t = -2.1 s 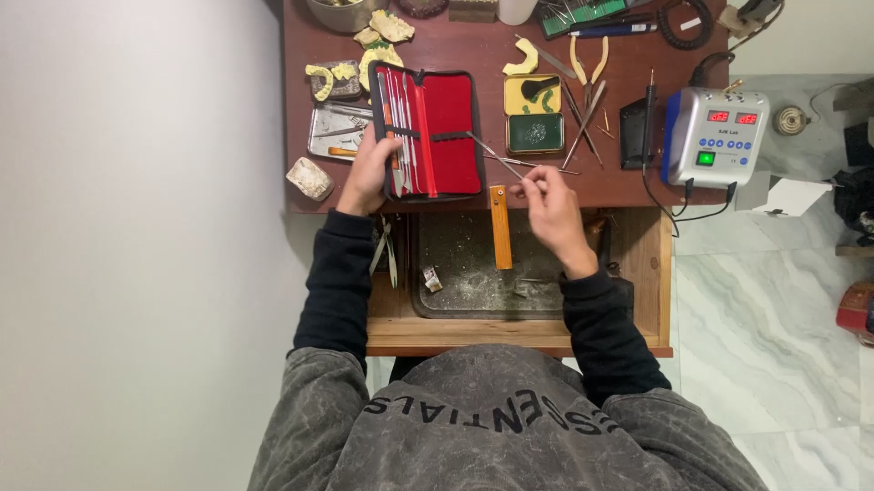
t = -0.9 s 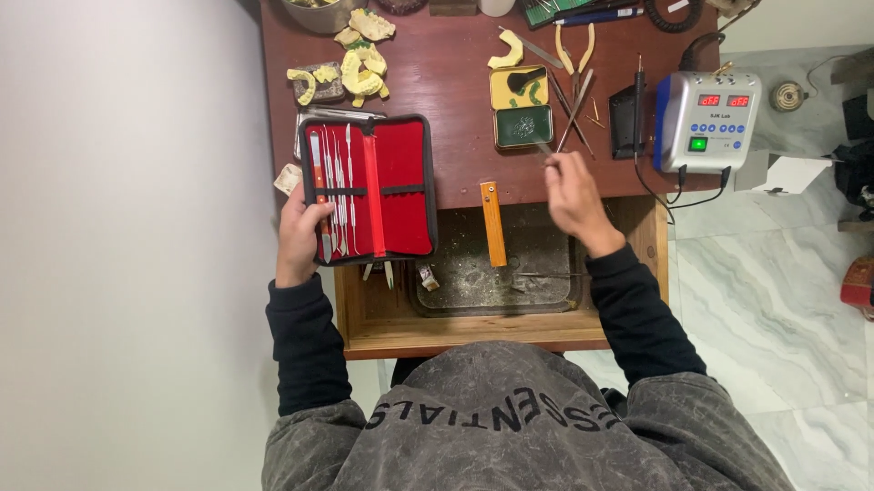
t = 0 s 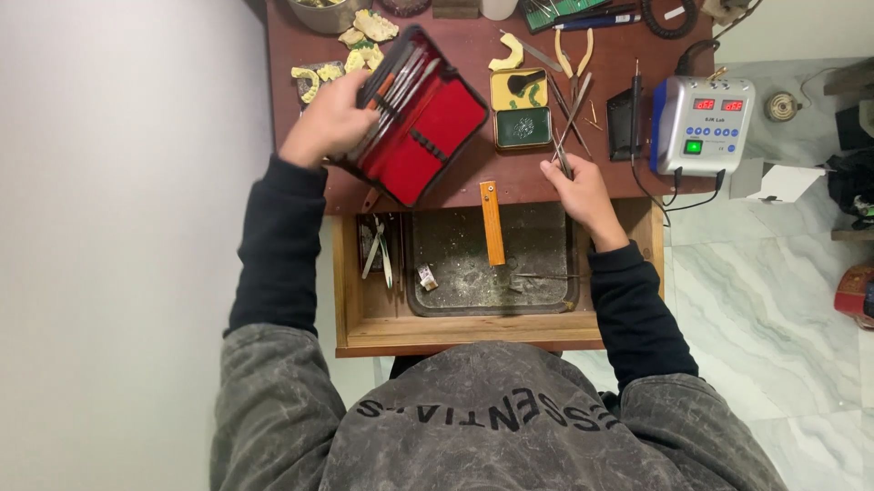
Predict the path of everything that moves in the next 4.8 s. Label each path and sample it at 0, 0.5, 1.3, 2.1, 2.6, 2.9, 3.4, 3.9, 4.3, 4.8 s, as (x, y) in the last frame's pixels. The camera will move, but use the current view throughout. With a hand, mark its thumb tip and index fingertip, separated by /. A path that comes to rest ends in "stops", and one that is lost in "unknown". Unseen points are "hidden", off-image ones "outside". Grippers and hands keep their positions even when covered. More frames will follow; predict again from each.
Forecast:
black zip tool case with red lining: (410, 120) (458, 94) (428, 125) (430, 124) stops
thin steel dental carvers: (563, 155) (575, 120) (457, 122) (454, 121) (436, 126) (438, 130) (440, 123) (440, 122) (441, 106) (441, 106)
left hand: (372, 111)/(380, 96) (435, 61)/(448, 47) (413, 137)/(389, 115) (394, 133)/(378, 119) (397, 139)/(379, 122) (403, 138)/(387, 119) (400, 139)/(382, 122) (399, 145)/(377, 116) stops
right hand: (545, 163)/(562, 182) (567, 114)/(560, 118) (452, 128)/(454, 102) (451, 126)/(455, 112) (444, 132)/(447, 118) (437, 148)/(439, 136) (444, 132)/(442, 123) (432, 135)/(432, 128) (421, 144)/(422, 134) (423, 143)/(423, 134)

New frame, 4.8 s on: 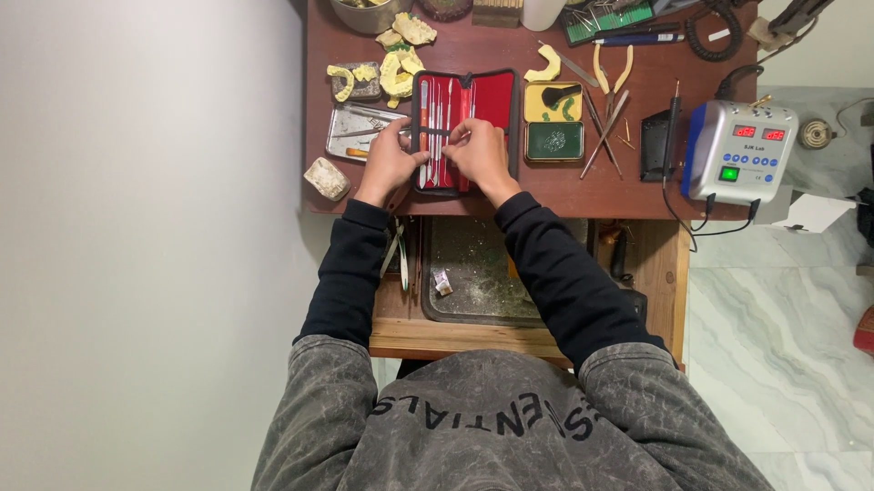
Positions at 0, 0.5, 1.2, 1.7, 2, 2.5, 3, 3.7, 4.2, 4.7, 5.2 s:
slim steel dental spatula: (440, 131) (440, 131) (440, 131) (440, 131) (440, 131) (440, 131) (440, 131) (439, 133) (437, 135) (440, 145) (445, 212)
right hand: (451, 150)/(452, 141) (451, 154)/(452, 142) (449, 155)/(449, 145) (439, 155)/(442, 146) (439, 155)/(442, 145) (442, 157)/(442, 148) (448, 163)/(447, 148) (457, 155)/(448, 146) (432, 184)/(430, 180) (436, 200)/(439, 199) (453, 260)/(453, 264)

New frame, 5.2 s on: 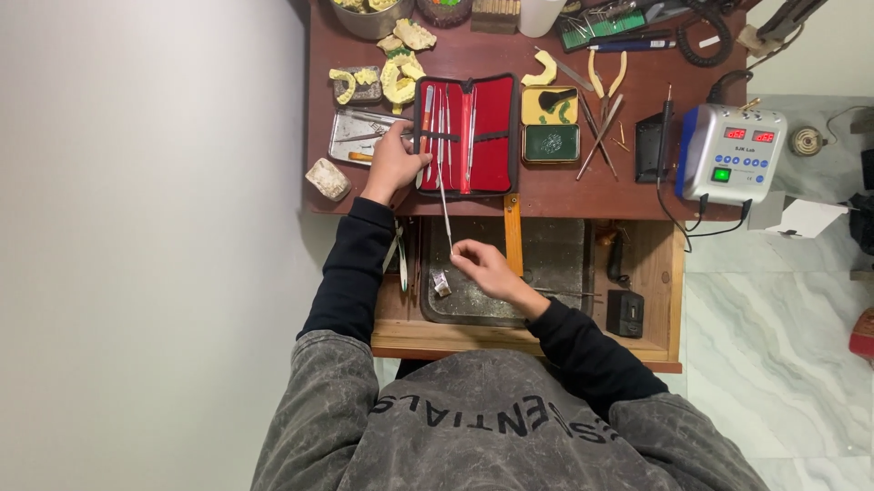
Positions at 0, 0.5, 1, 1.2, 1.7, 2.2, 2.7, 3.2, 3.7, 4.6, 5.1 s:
slim steel dental spatula: (445, 210) (469, 211) (467, 137) stops
left hand: (431, 158)/(415, 128) (432, 161)/(412, 130) (432, 160)/(411, 130) (432, 161)/(412, 131) (431, 162)/(414, 131) (430, 162)/(413, 131) (430, 163)/(414, 131) (429, 163)/(413, 131) (429, 162)/(412, 131) (478, 190)/(475, 194) (494, 304)/(500, 302)
right hand: (453, 259)/(452, 262) (471, 262)/(469, 264) (461, 177)/(464, 181) (463, 184)/(468, 187) (457, 168)/(464, 169) (469, 151)/(471, 150) (477, 146)/(476, 157) (460, 155)/(460, 150) (458, 156)/(459, 148) (490, 206)/(488, 200) (530, 294)/(536, 290)

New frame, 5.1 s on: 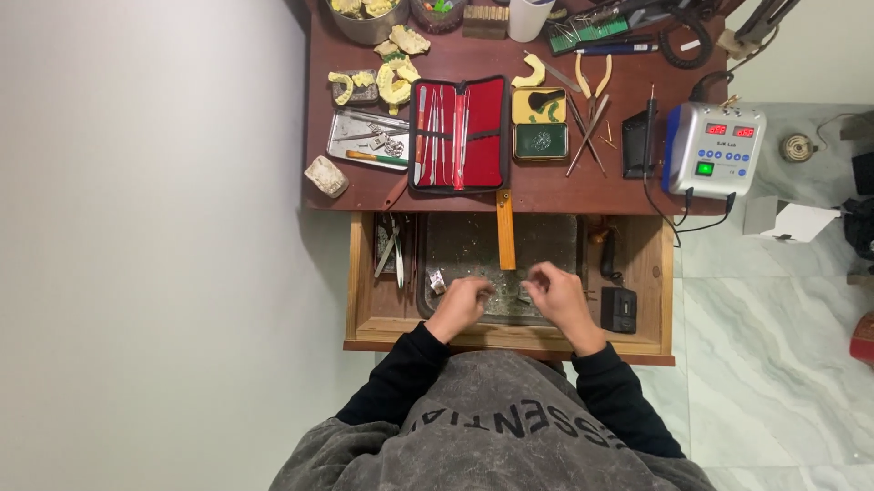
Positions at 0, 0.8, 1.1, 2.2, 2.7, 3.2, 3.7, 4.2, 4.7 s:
yellow horseshoe dental cast: (534, 72) (534, 72) (533, 68) (394, 52) stops
flat steel scalpel handle: (560, 76) (560, 76) (560, 76) (560, 76) (545, 68) (487, 81) (394, 78) (370, 115) (374, 118)
silver chain with tag: (389, 145) (389, 145) (389, 145) (389, 145) (389, 145) (389, 145) (389, 145) (332, 130) (384, 128)
left hand: (488, 296)/(494, 294) (493, 289)/(489, 287) (489, 288)/(487, 269) (459, 263)/(461, 256) (473, 268)/(475, 262) (441, 231)/(444, 227) (371, 136)/(382, 137) (335, 137)/(341, 123) (383, 122)/(379, 119)
right hand: (523, 286)/(529, 282) (507, 280)/(521, 283) (543, 70)/(554, 74) (386, 48)/(401, 48) (551, 68)/(558, 62) (493, 80)/(501, 76) (397, 89)/(401, 94) (387, 125)/(388, 123) (399, 127)/(383, 119)

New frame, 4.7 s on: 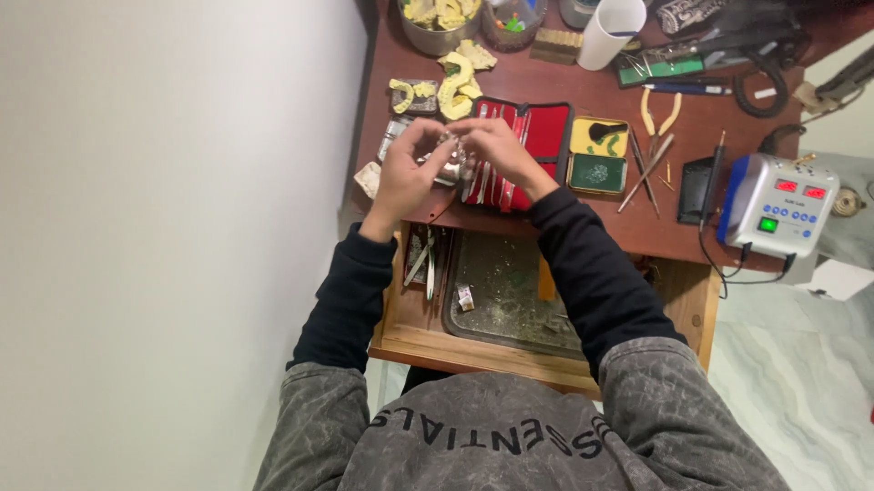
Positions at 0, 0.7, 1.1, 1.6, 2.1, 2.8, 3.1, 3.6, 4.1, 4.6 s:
black zip tool case with red lining: (516, 155) (516, 155) (516, 156) (533, 169) (602, 256) (718, 163) (764, 92) (757, 79) (755, 71) (756, 68)
silver chain with tag: (453, 147) (528, 172) (537, 195) (537, 195) hidden hidden hidden hidden hidden hidden
left hand: (452, 141)/(449, 137) (455, 167)/(448, 161) (468, 188)/(457, 176) (502, 198)/(492, 183) (604, 332)/(603, 306) (600, 301)/(597, 264) (589, 318)/(589, 304) (560, 283)/(562, 276) (568, 285)/(568, 278) (567, 286)/(565, 279)
right hand: (460, 143)/(444, 132) (517, 160)/(521, 150) (573, 185)/(583, 171) (551, 218)/(558, 206) (594, 292)/(606, 302) (725, 184)/(730, 180) (771, 101)/(780, 107) (754, 87)/(766, 87) stops

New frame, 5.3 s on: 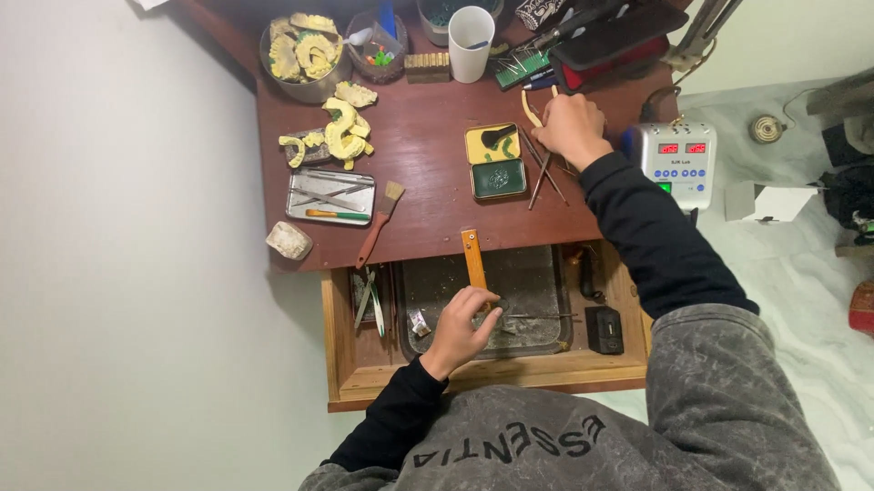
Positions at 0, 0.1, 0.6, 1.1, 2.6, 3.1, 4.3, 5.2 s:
shallow metal tray of tools: (330, 196) (330, 196) (330, 196) (330, 196) (335, 197) (338, 200) (450, 272) (459, 280)
silver metal file: (541, 175) (541, 175) (540, 182) (544, 187) (552, 191) hidden hidden (440, 268)
dark metal file: (544, 166) (544, 166) (544, 166) (544, 166) (544, 166) (544, 166) (539, 165) (440, 275)
left hand: (497, 308)/(498, 301) (492, 312)/(492, 304) (474, 324)/(474, 316) (477, 333)/(476, 323) (288, 195)/(290, 184) (282, 204)/(287, 193) (407, 285)/(402, 270) (418, 287)/(415, 273)
right hand: (539, 133)/(545, 129) (541, 133)/(547, 132) (545, 176)/(546, 174) (545, 187)/(553, 175) (541, 193)/(548, 188) (567, 219)/(569, 227) (542, 183)/(550, 178) (468, 273)/(470, 268)

